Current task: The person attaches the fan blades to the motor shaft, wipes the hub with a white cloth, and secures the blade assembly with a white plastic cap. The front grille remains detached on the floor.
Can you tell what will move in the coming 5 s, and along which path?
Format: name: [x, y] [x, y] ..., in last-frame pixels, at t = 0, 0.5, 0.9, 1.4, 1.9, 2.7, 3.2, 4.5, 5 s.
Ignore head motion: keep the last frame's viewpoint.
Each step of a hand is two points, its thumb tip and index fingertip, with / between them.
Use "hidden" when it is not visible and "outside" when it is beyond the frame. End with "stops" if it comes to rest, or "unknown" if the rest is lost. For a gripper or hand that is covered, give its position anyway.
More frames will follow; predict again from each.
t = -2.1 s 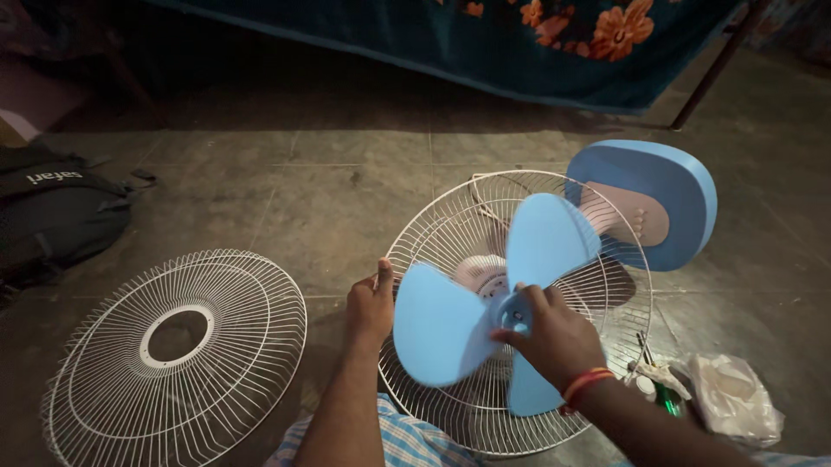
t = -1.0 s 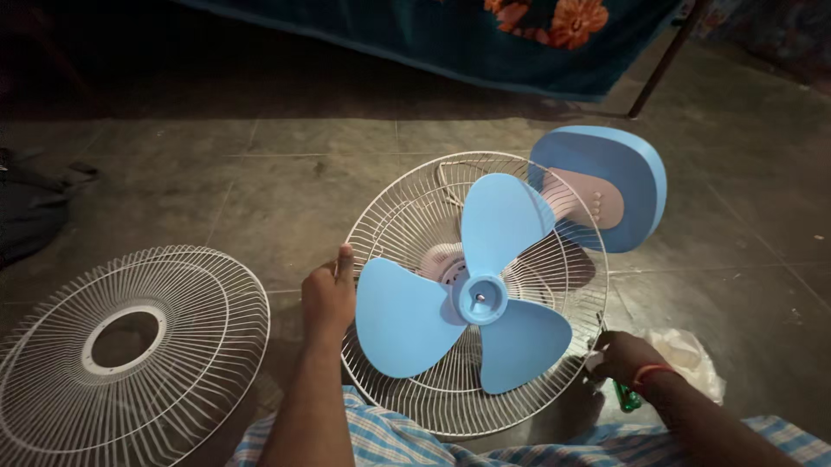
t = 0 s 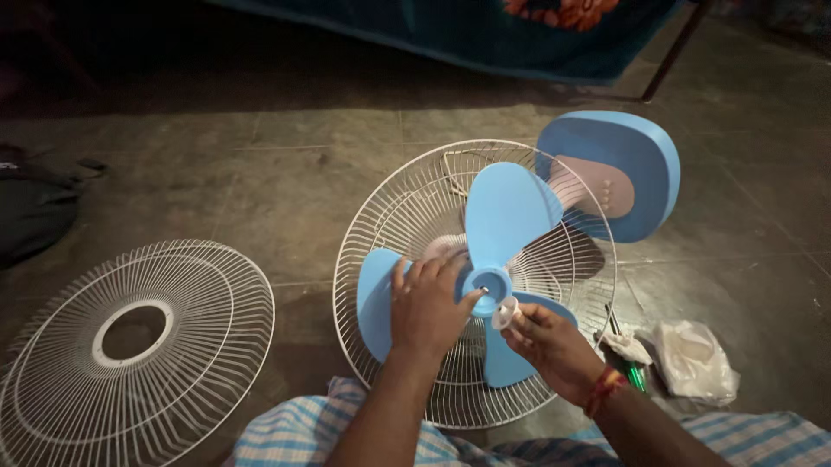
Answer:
white plastic blade cap: [506, 313] [484, 294] [484, 293] [480, 288] [487, 291] [490, 290] [495, 289] [493, 289] [499, 285]
left hand: [487, 292]/[463, 253] [474, 286]/[453, 277] [470, 281]/[456, 278] [485, 297]/[452, 277] [475, 284]/[457, 278] [475, 292]/[455, 287] [478, 293]/[453, 284] stops
right hand: [519, 316]/[507, 310] [489, 317]/[489, 290] [484, 306]/[502, 297] [495, 300]/[504, 279] [484, 291]/[518, 309] [499, 301]/[500, 285] [486, 302]/[506, 300] [495, 305]/[496, 295] [495, 309]/[488, 287]

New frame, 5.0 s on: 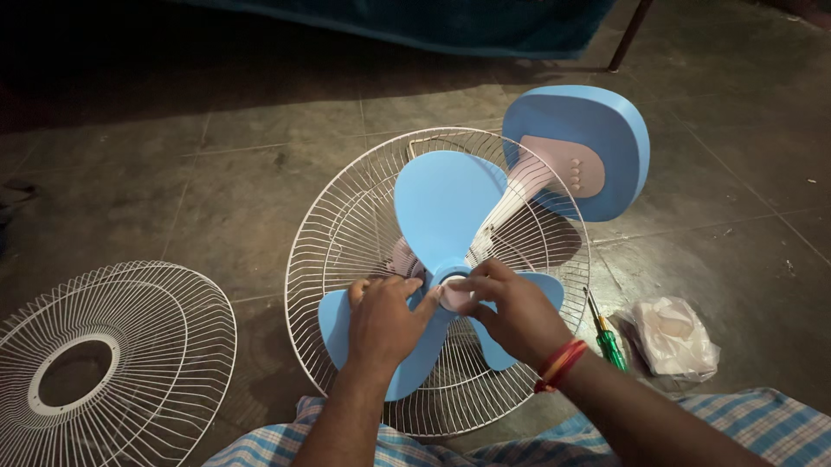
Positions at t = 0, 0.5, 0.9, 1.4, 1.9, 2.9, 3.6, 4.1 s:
right hand: [462, 311]/[454, 288] [460, 304]/[446, 278] [450, 315]/[461, 293] [464, 308]/[458, 290] [457, 312]/[448, 287] [458, 307]/[480, 296] [458, 305]/[477, 293] [465, 304]/[466, 284]

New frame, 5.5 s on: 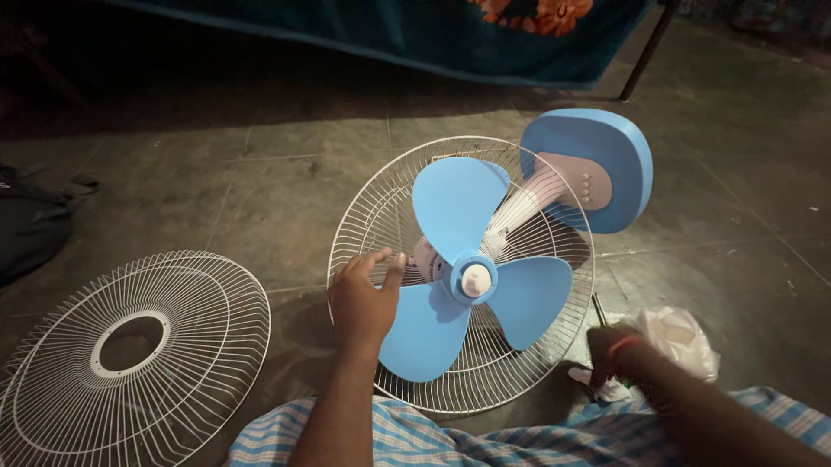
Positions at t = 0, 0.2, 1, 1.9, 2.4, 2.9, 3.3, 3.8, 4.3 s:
small white cloth: [602, 385] [585, 376] [442, 329] [476, 327] [476, 331] [523, 307] [495, 346] [507, 320] [520, 293]
left hand: [403, 259]/[387, 253] [368, 243]/[360, 246] [432, 326]/[429, 317] [441, 339]/[438, 330] [431, 328]/[432, 323] [358, 250]/[317, 249] [350, 264]/[347, 280] [349, 264]/[344, 283] [460, 281]/[425, 258]
right hand: [594, 388]/[607, 369] [590, 389]/[588, 376] [455, 344]/[449, 327] [488, 337]/[490, 330] [481, 346]/[487, 341] [526, 317]/[531, 313] [511, 348]/[505, 341] [478, 406]/[467, 394] [531, 300]/[531, 296]

